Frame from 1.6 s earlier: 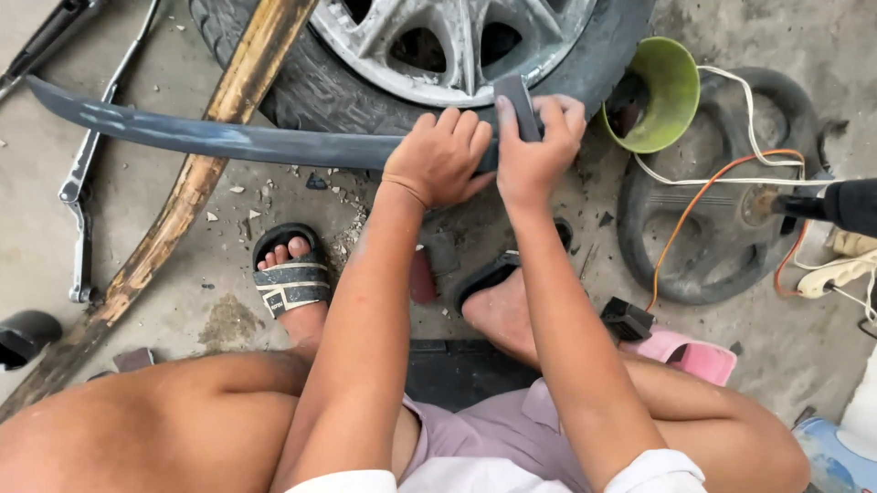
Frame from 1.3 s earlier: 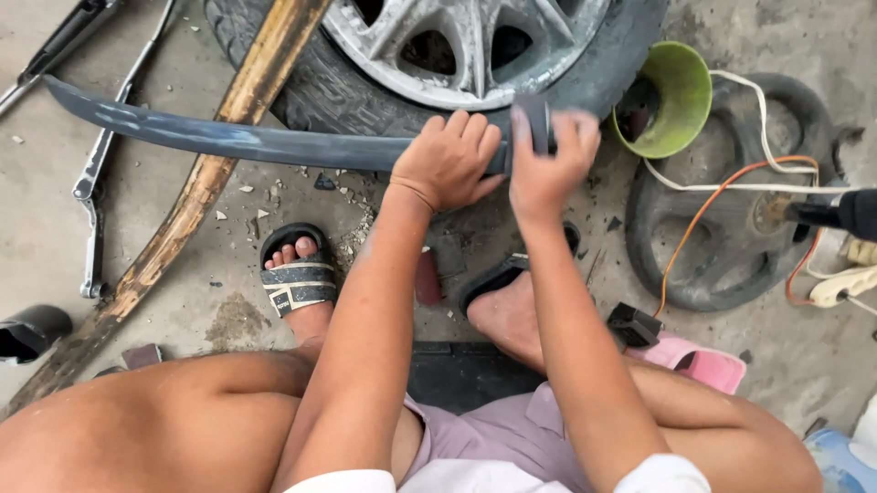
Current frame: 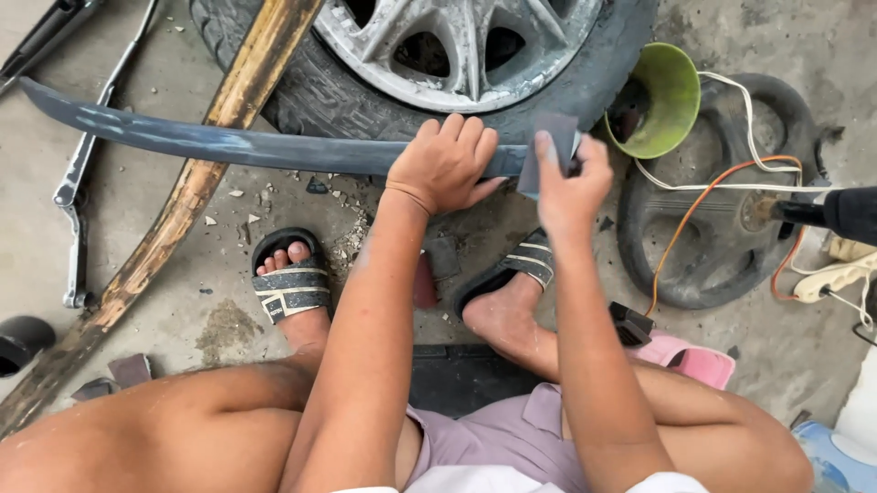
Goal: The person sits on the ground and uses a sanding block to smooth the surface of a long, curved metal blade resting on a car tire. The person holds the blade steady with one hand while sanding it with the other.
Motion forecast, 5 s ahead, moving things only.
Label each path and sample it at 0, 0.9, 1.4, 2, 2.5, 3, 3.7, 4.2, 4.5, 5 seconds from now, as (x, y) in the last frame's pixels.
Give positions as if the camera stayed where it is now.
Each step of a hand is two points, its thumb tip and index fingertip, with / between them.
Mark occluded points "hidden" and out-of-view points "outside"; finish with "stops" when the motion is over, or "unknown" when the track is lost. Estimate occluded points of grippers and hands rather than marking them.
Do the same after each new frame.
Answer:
gray sandpaper block: (550, 151) (558, 177) (567, 127) (531, 129) (571, 138) (534, 164) (529, 177) (520, 163) (524, 143) (522, 135)
left hand: (503, 173)/(478, 143) (501, 177)/(478, 144) (505, 172)/(479, 146) (502, 178)/(477, 151) (499, 184)/(477, 144) (494, 189)/(481, 136) (492, 189)/(480, 129) (488, 185)/(483, 116) (488, 182)/(484, 117) (483, 160)/(485, 129)
right hand: (542, 140)/(559, 148) (551, 164)/(569, 178) (556, 112)/(572, 130) (516, 120)/(539, 142) (572, 127)/(583, 137) (530, 155)/(569, 146) (523, 214)/(520, 157) (515, 211)/(501, 156) (512, 186)/(509, 126) (503, 182)/(508, 120)

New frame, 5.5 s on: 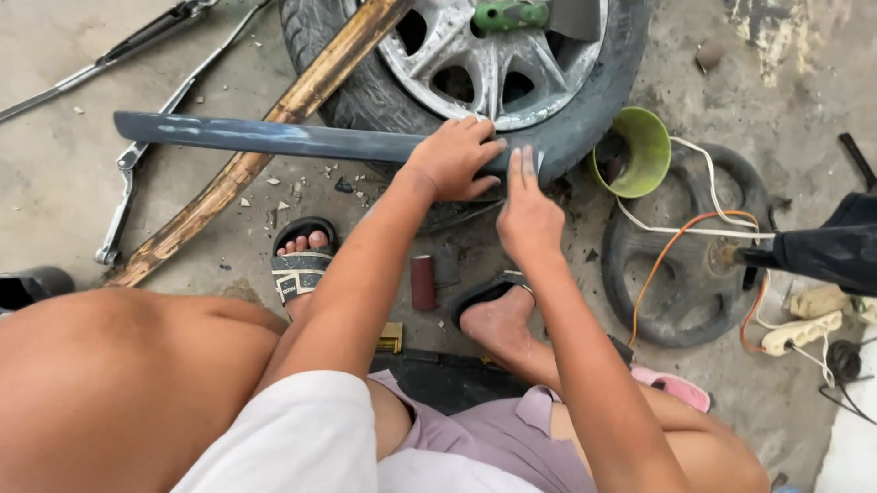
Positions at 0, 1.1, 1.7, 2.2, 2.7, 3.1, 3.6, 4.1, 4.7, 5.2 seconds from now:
gray sandpaper block: (528, 163) (520, 172) (522, 170) (525, 152) (518, 161) (520, 147) (517, 178) (522, 150) (504, 224) (538, 185)
left hand: (496, 183)/(493, 152) (489, 194)/(492, 152) (491, 170)/(486, 160) (490, 164)/(488, 156) (490, 169)/(486, 153) (490, 160)/(478, 157) (494, 165)/(483, 155) (494, 163)/(485, 153) stops
right hand: (512, 203)/(516, 152) (499, 211)/(506, 161) (499, 192)/(509, 156) (501, 175)/(507, 141) (501, 178)/(506, 144) (503, 164)/(511, 134) (499, 197)/(503, 165) (506, 168)/(511, 136) (503, 246)/(500, 224) (538, 200)/(545, 173)

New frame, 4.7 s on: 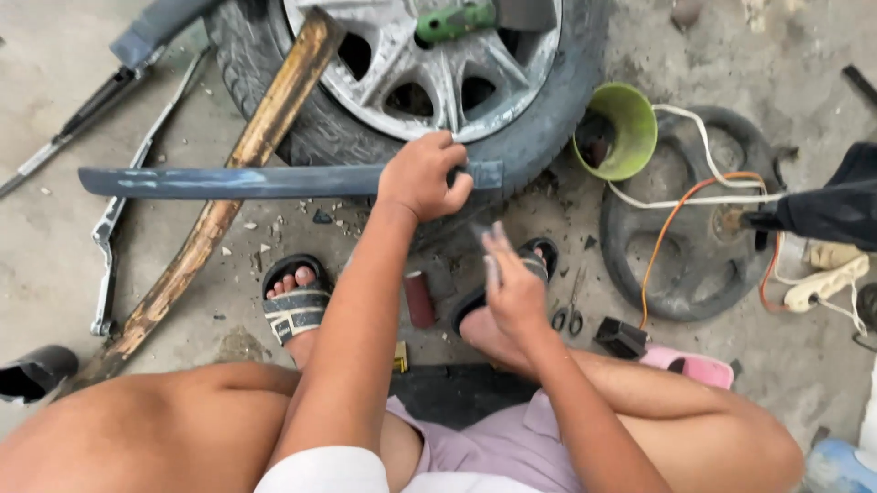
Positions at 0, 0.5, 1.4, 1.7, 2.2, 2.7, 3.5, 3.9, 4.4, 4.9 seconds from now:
gray sandpaper block: (486, 238) (514, 194) (498, 195) (502, 199) (501, 197) (499, 187) (493, 196) (495, 181) (496, 178) (491, 184)
right hand: (488, 261)/(482, 239) (516, 211)/(520, 180) (491, 190)/(519, 182) (512, 183)/(510, 198) (508, 187)/(512, 180) (514, 184)/(521, 177) (489, 175)/(492, 191) (486, 166)/(496, 197) (485, 166)/(495, 188) (480, 175)/(490, 198)

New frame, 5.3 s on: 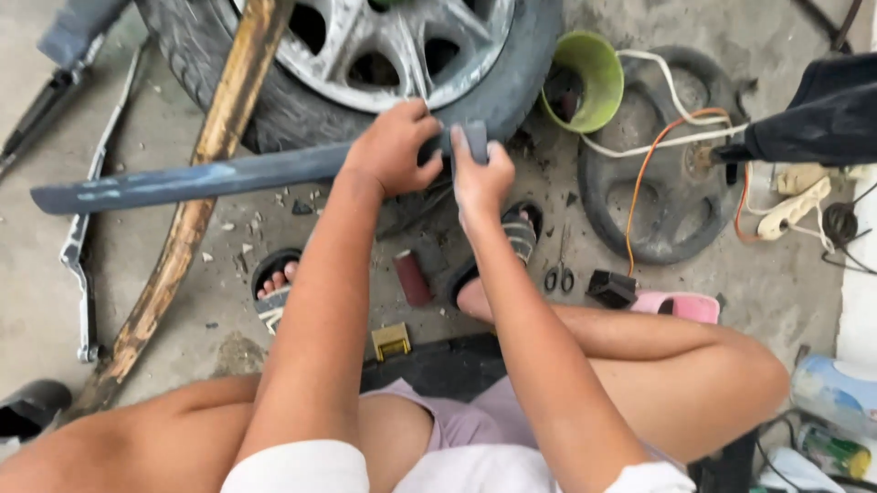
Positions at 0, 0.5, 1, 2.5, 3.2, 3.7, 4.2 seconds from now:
gray sandpaper block: (470, 144) (474, 134) (475, 135) (478, 124) (474, 146) (477, 121) (476, 150)
right hand: (456, 137)/(470, 161) (459, 123)/(475, 145) (461, 124)/(475, 148) (462, 113)/(495, 121) (456, 132)/(474, 161) (464, 109)/(473, 136) (457, 137)/(476, 165)

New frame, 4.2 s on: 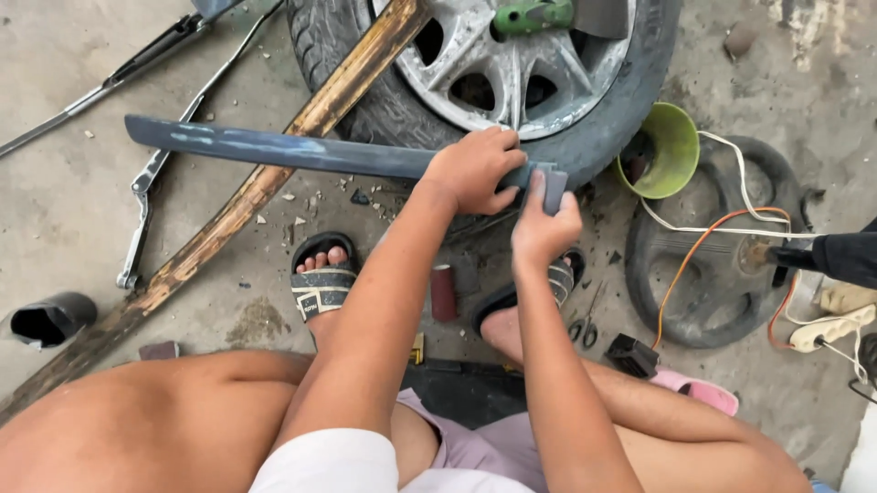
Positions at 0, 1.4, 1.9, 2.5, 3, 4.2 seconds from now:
gray sandpaper block: (548, 190) (555, 177) (553, 173) (554, 175) (554, 170) (555, 165)
right hand: (534, 173)/(543, 204) (540, 161)/(545, 189) stops

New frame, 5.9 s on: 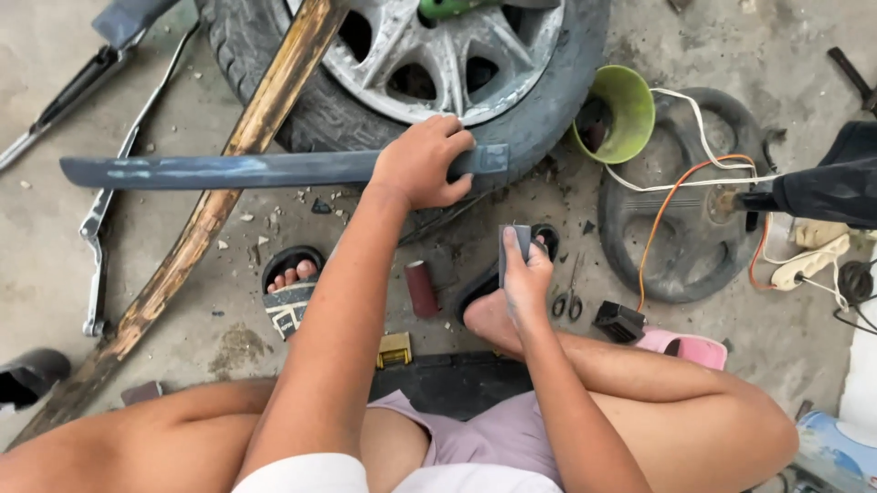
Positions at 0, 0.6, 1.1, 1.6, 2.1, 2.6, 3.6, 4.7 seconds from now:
long curved gray blade: (285, 170) (307, 169) (309, 167) (294, 166) (288, 168) stops
gray sandpaper block: (515, 251) (517, 192) (514, 164) (532, 162) (523, 157) (517, 158) (528, 139) (526, 143)
right hand: (507, 238)/(502, 256) (513, 176)/(510, 204) (501, 150)/(515, 184) (526, 142)/(519, 166) (509, 144)/(515, 172) (499, 145)/(507, 174) (514, 127)/(521, 155) (509, 131)/(512, 160)

